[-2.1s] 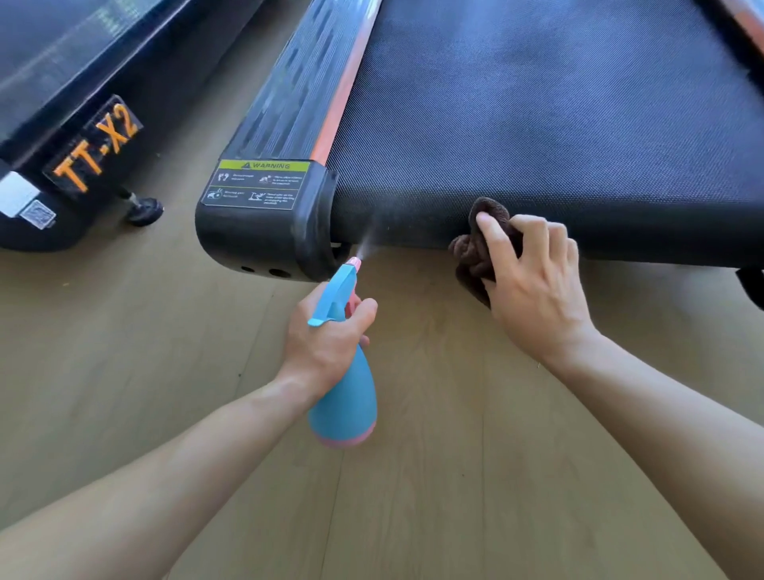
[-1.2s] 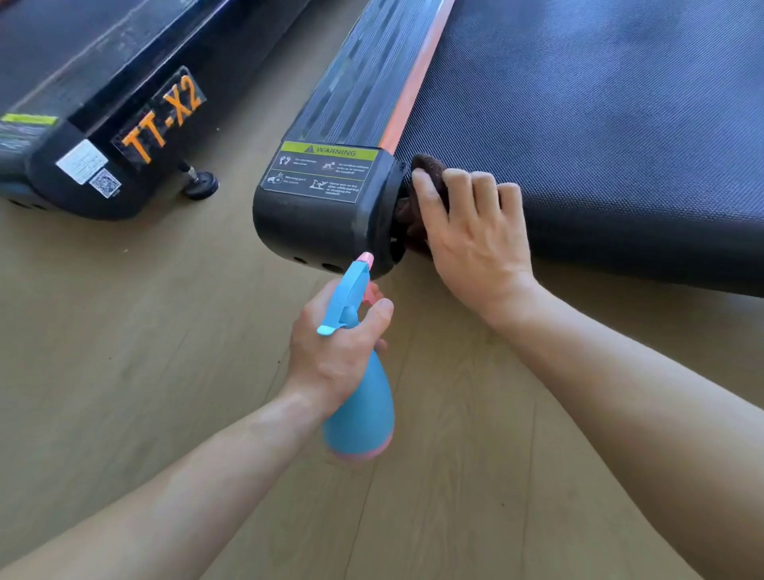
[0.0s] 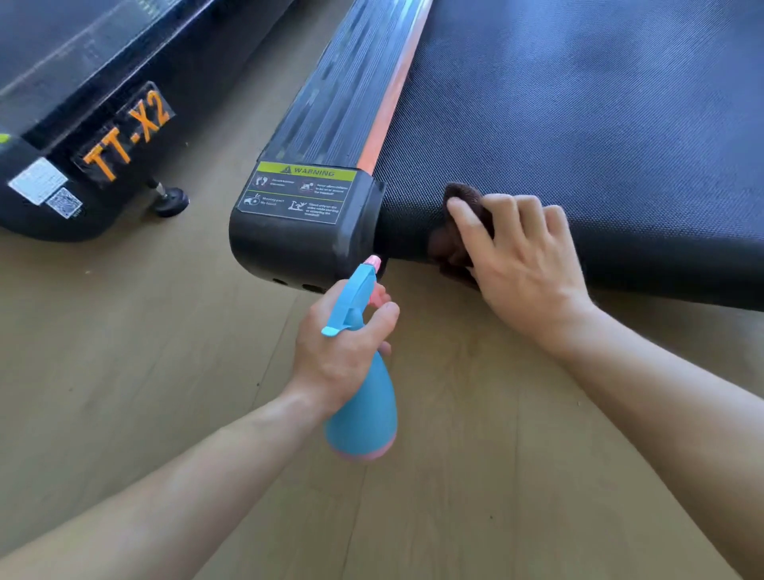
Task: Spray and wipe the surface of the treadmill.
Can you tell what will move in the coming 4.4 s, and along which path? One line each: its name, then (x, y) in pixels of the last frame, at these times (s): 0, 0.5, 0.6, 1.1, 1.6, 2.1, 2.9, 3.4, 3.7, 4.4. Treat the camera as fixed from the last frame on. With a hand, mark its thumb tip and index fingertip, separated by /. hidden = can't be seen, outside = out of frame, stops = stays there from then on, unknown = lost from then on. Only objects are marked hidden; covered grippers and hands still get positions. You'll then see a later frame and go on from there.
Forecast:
blue spray bottle: (363, 387) (373, 393) (370, 399) (540, 401) (564, 389) (516, 361) (457, 346) (416, 294) (398, 311) (330, 263)
brown cloth: (455, 233) (411, 216) (415, 219) (738, 262) (649, 236) (726, 249) (531, 229) (510, 221) (505, 220) (413, 187)
left hand: (392, 306)/(386, 306) (397, 297)/(393, 275) (402, 304)/(395, 296) (589, 308)/(579, 310) (610, 282)/(641, 259) (553, 258)/(554, 261) (517, 218)/(499, 221) (428, 186)/(419, 198) (427, 184)/(407, 189) (375, 136)/(367, 133)
right hand: (479, 237)/(470, 192) (432, 218)/(427, 181) (436, 224)/(435, 181) (755, 288)/outside (649, 254)/(667, 194) (730, 213)/(749, 177) (532, 220)/(532, 176) (519, 213)/(526, 176) (513, 208)/(520, 172) (407, 165)/(410, 132)

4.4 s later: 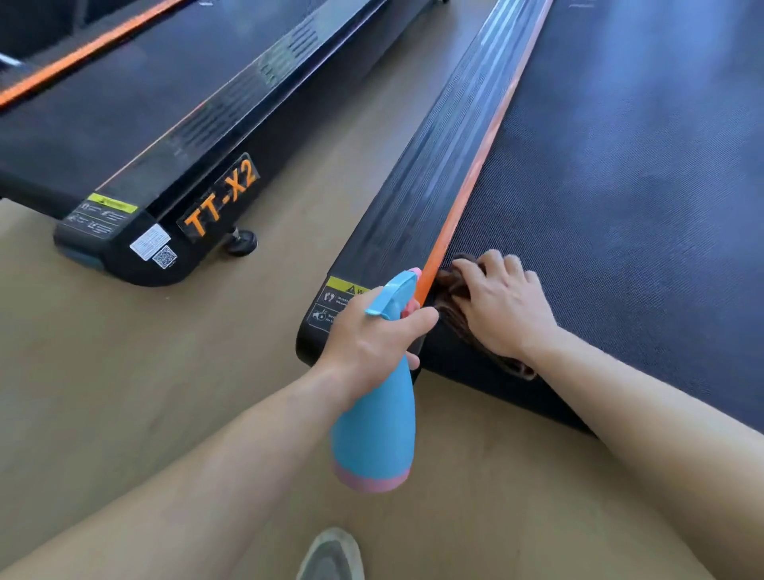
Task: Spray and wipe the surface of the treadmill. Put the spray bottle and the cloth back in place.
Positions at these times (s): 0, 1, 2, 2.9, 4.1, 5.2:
blue spray bottle: (376, 409) (491, 493) (670, 509) (620, 482) outside hidden
brown cloth: (456, 311) (629, 436) outside outside outside hidden
left hand: (429, 308)/(423, 294) (584, 398)/(585, 371) outside (753, 433)/(741, 402) outside unknown
right hand: (453, 294)/(461, 261) (632, 428)/(634, 388) outside outside outside unknown

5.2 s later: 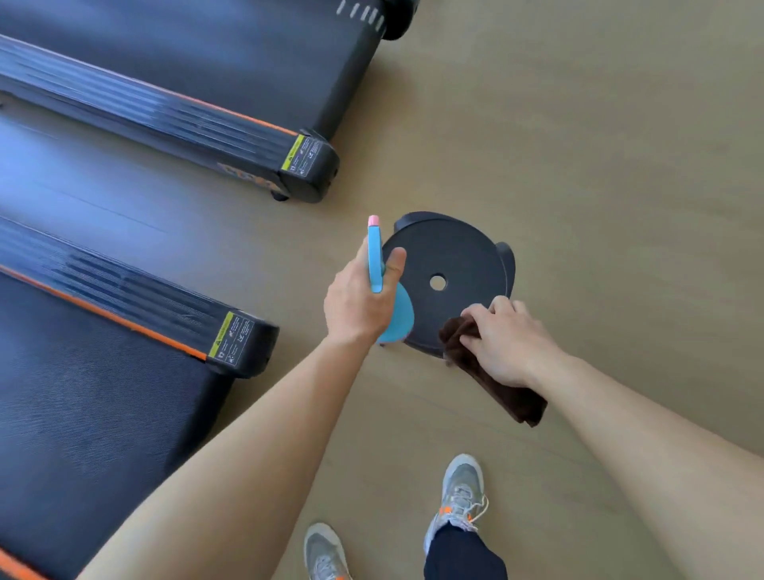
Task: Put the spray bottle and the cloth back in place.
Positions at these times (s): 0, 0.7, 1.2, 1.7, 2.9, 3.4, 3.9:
blue spray bottle: (390, 301) (407, 258) stops
brown cloth: (483, 371) (498, 335) (463, 342) (463, 322) (505, 338) (503, 313) (470, 284)
left hand: (397, 247)/(382, 242) (402, 288)/(374, 267) (436, 309)/(439, 283) (434, 314)/(450, 306) (480, 313)/(471, 302) (481, 317)/(483, 278) (466, 326)/(469, 295)
right hand: (462, 329)/(464, 315) (485, 301)/(483, 278) (445, 319)/(449, 277) (489, 349)/(507, 314) (523, 378)/(534, 325) (536, 329)/(516, 294) (491, 324)/(483, 281)

